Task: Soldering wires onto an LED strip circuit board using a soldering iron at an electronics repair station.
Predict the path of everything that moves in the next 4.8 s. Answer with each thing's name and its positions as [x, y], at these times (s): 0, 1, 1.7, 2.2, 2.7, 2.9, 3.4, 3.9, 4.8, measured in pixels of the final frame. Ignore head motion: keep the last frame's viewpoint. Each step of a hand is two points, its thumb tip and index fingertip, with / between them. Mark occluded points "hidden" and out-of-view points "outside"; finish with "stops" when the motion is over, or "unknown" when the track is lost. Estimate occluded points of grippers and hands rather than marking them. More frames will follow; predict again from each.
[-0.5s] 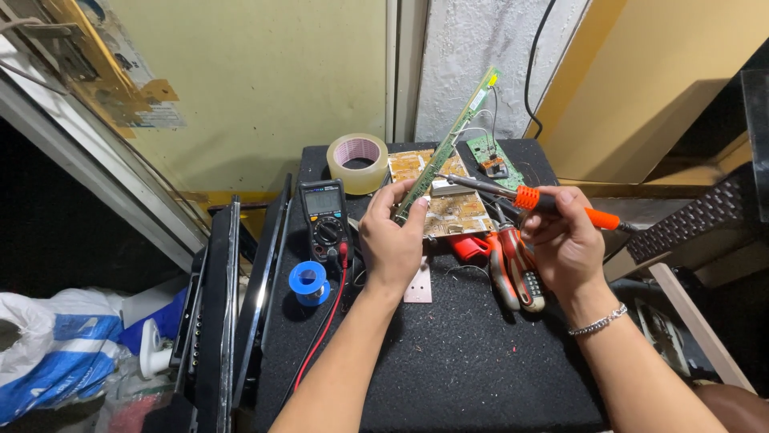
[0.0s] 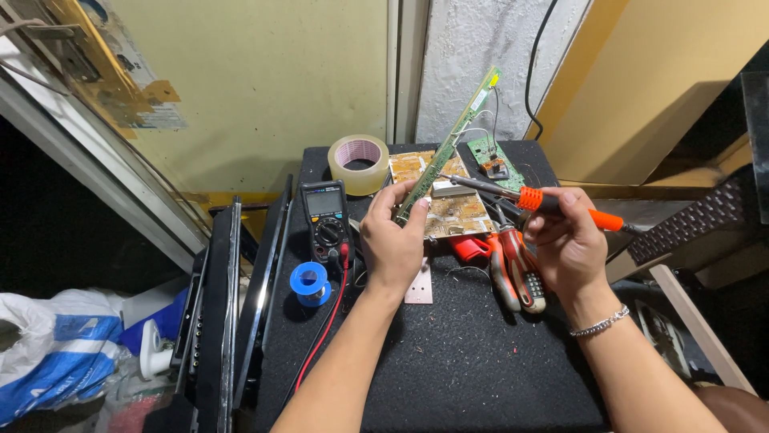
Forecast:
right hand: [568, 196]/[546, 191] [560, 199]/[541, 192] [553, 202]/[537, 191] [553, 202]/[537, 191] [559, 199]/[544, 189] stops

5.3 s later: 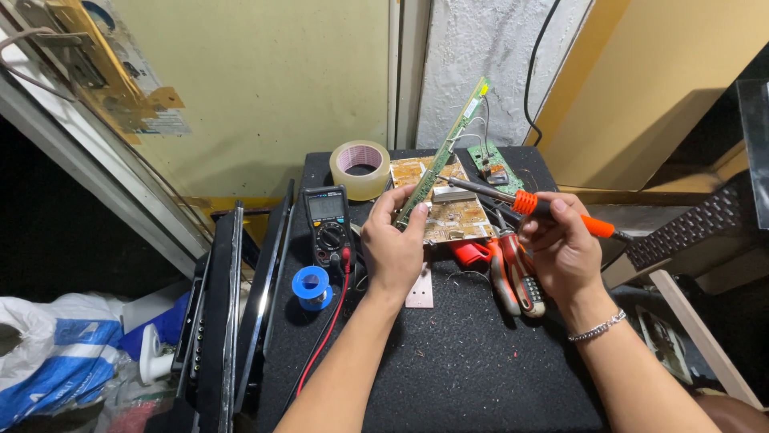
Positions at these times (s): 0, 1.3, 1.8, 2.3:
long narrow green circuit board: [442, 154] [442, 143] [449, 154] [411, 178]
orange and black soldering iron: [525, 203] [547, 204] [555, 208] [588, 209]
left hand: [421, 206]/[416, 187] [418, 201]/[410, 184] [419, 202]/[414, 182] [403, 199]/[405, 186]
right hand: [561, 204]/[545, 194] [586, 197]/[564, 203] [595, 204]/[571, 209] [632, 201]/[606, 212]

